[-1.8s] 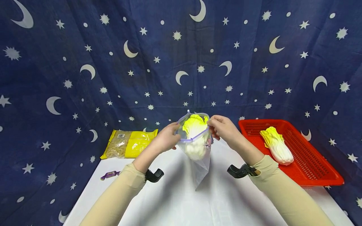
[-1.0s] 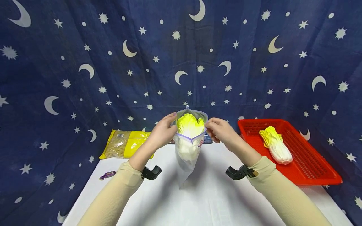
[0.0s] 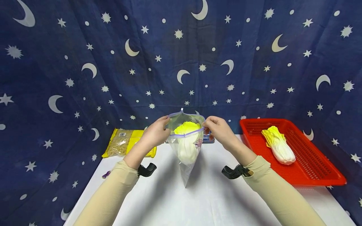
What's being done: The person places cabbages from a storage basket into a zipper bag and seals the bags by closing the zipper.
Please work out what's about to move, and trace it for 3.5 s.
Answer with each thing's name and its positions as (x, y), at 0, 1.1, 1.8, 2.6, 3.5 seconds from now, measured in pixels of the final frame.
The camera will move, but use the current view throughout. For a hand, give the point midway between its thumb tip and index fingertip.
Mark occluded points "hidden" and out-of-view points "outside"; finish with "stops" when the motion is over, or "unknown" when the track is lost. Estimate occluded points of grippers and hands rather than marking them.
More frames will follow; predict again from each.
clear zipper bag with purple seal: (187, 144) (193, 145) (172, 146) (186, 159) (189, 165)
yellow-white napa cabbage: (187, 141) (193, 152) (163, 153) (168, 168) (171, 158)
left hand: (169, 124) (178, 116) (174, 118) (185, 141) (194, 158)
right hand: (205, 127) (210, 121) (198, 138) (216, 158) (217, 160)

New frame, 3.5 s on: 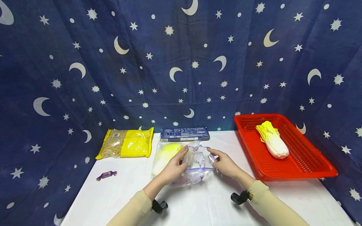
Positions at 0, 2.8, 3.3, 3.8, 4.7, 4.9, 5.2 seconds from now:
yellow-white napa cabbage: (273, 140) (271, 140) (271, 143) (260, 139) (237, 129) (226, 138) (215, 156)
right hand: (212, 158) (279, 140) (275, 145) unknown

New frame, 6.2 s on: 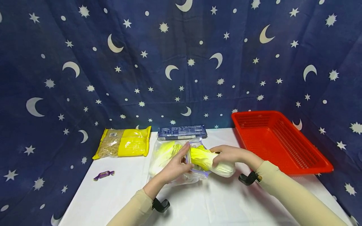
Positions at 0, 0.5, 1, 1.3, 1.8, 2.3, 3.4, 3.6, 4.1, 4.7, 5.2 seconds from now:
clear zipper bag with purple seal: (179, 161) (180, 161) (179, 161) (180, 160) (182, 157) (182, 156) (183, 155) (182, 150) (180, 147) stops
yellow-white napa cabbage: (162, 158) (162, 158) (162, 158) (162, 158) (162, 158) (162, 158) (167, 152) (165, 149) (168, 162) (167, 160) (176, 159)
yellow-white napa cabbage: (211, 161) (208, 161) (202, 156) (201, 154) (199, 156) (197, 156) (195, 154) (192, 147) (187, 137) (184, 133) (182, 136)
left hand: (194, 156) (194, 155) (195, 159) (196, 161) (196, 160) (194, 157) (188, 150) (185, 144) (178, 134) (174, 129) (170, 122)
right hand: (211, 162) (210, 161) (204, 154) (203, 152) (199, 156) (199, 153) (209, 159) (207, 153) (203, 139) (203, 129) (201, 117)

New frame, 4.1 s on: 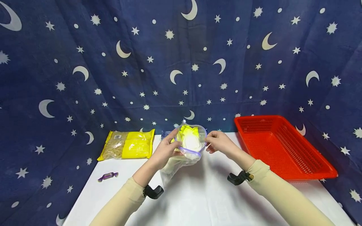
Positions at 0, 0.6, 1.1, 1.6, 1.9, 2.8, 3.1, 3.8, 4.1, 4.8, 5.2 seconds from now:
clear zipper bag with purple seal: (183, 149) (182, 148) (185, 147) (189, 143) (190, 143) (193, 147) (193, 146) (191, 147) (191, 146) (193, 144) (196, 142)
yellow-white napa cabbage: (172, 163) (170, 162) (179, 161) (185, 159) (188, 159) (192, 165) (193, 166) (190, 162) (191, 162) (191, 159) (191, 159)
yellow-white napa cabbage: (190, 140) (188, 136) (186, 138) (190, 137) (191, 138) (193, 147) (193, 147) (193, 146) (193, 146) (193, 145) (196, 143)
left hand: (181, 136) (178, 132) (174, 125) (177, 121) (178, 121) (180, 127) (176, 125) (176, 112) (178, 113) (173, 113) (165, 116)
right hand: (207, 142) (206, 132) (205, 120) (204, 113) (204, 114) (206, 120) (204, 121) (200, 125) (207, 127) (214, 139) (228, 124)

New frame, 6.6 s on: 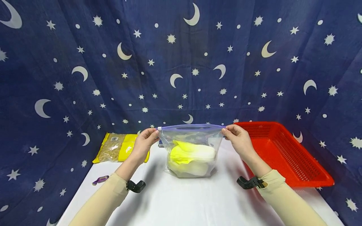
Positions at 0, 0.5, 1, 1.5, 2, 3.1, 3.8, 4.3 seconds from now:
right hand: (224, 130) (212, 118) (173, 125) (161, 131) (162, 131) (166, 131) (168, 131) (170, 131)

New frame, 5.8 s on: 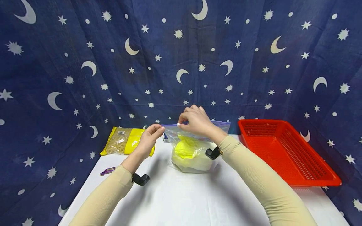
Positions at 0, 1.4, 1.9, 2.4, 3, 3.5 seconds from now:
right hand: (181, 126) (190, 125) (193, 125) (195, 125) (200, 125) (203, 125)

